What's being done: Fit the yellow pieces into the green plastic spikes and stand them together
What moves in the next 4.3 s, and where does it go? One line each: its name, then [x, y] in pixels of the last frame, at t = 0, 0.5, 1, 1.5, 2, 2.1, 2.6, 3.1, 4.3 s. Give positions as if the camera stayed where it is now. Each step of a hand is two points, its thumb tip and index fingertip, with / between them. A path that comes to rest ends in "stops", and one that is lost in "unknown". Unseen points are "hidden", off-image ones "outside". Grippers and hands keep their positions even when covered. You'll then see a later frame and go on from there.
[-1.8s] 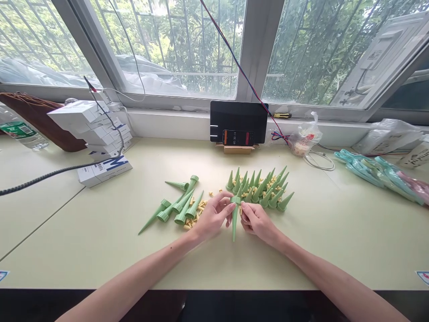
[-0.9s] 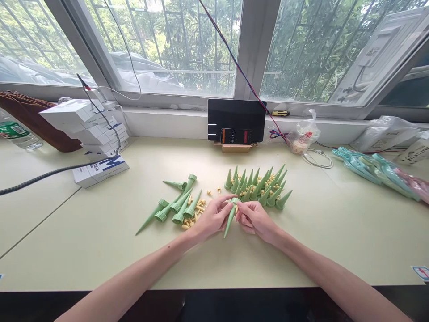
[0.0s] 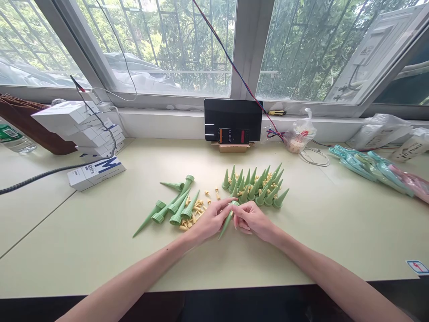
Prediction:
left hand: [235, 205]/[238, 201] [234, 206]/[237, 202] [235, 206]/[237, 200] [234, 207]/[236, 201] [231, 205]/[235, 199] [231, 205]/[234, 200] [228, 208]/[232, 203] [210, 189]/[214, 188] [209, 197]/[209, 202]
right hand: [232, 206]/[237, 229] [232, 207]/[233, 227] [232, 208]/[233, 228] [232, 207]/[233, 228] [232, 205]/[238, 221] [232, 207]/[241, 222] [234, 209]/[247, 218] stops

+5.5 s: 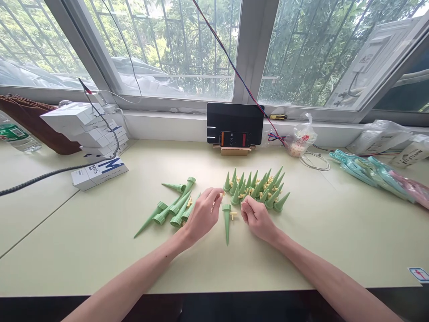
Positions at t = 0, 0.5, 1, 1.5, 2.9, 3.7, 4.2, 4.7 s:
yellow screw piece: [222, 193] [226, 197] [233, 202] [235, 205] [240, 204] [244, 201] [238, 203] [235, 204]
left hand: [220, 197]/[225, 197] [223, 201]/[229, 199] [228, 206]/[234, 204] [226, 207]/[234, 207] [229, 206]/[228, 214] [230, 207]/[226, 219] [226, 203]/[229, 200] [230, 210]/[229, 206]
right hand: [244, 202]/[248, 215] [238, 212]/[248, 221] [237, 208]/[234, 203] [238, 207]/[236, 210] [242, 204]/[236, 206] [248, 199]/[238, 203] [240, 203]/[236, 204] [240, 206]/[237, 205]

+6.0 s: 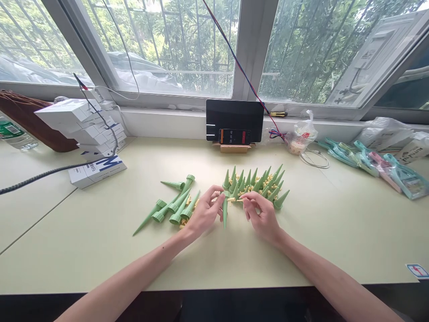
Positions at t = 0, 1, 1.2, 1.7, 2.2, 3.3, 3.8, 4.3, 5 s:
left hand: [227, 194]/[226, 195] [229, 194]/[229, 195] [229, 194]/[231, 192] [234, 203]/[232, 189] stops

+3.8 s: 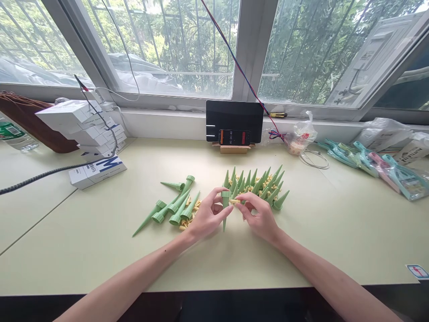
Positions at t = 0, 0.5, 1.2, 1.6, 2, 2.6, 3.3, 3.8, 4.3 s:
right hand: [238, 204]/[236, 203] [238, 204]/[236, 203] [238, 204]/[236, 204] [238, 204]/[236, 203] [238, 204]/[236, 204] [239, 204]/[236, 204] [239, 203]/[237, 206] [240, 201]/[242, 213] [237, 205]/[246, 216]

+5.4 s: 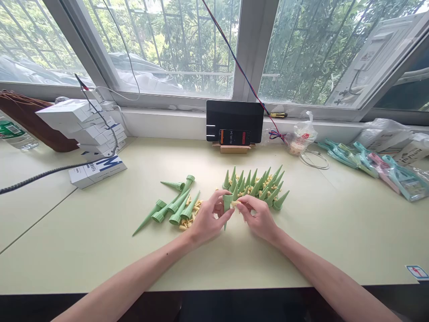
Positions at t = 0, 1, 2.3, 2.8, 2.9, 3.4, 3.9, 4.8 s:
right hand: [239, 203]/[237, 209] [239, 204]/[241, 216] [240, 205]/[243, 216] [236, 206]/[236, 207] [236, 205]/[237, 209] [239, 205]/[241, 215] [236, 206]/[236, 207] [240, 204]/[244, 217]

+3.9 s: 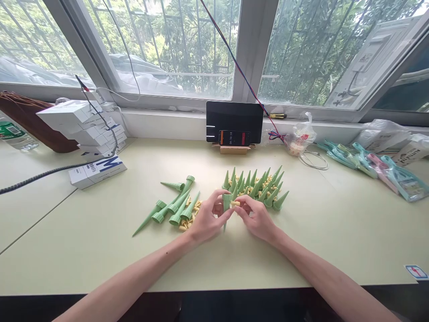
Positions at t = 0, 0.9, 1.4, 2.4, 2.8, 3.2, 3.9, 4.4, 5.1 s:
green plastic spike: [227, 206] [229, 207] [227, 206] [229, 207] [228, 207] [228, 207] [228, 207] [228, 215] [227, 220]
left hand: [234, 209]/[232, 195] [235, 212]/[234, 198] [236, 209]/[232, 196] [234, 212]/[234, 199] [232, 211]/[235, 201] [234, 212]/[234, 199] [236, 211]/[234, 198] [240, 219]/[238, 201] [237, 212]/[241, 208]
right hand: [236, 206]/[235, 208] [240, 205]/[244, 218] [243, 201]/[241, 214] [239, 208]/[246, 217] [237, 204]/[246, 218] [236, 203]/[244, 219] [236, 204]/[243, 220] [236, 208]/[248, 221] [237, 208]/[245, 224]

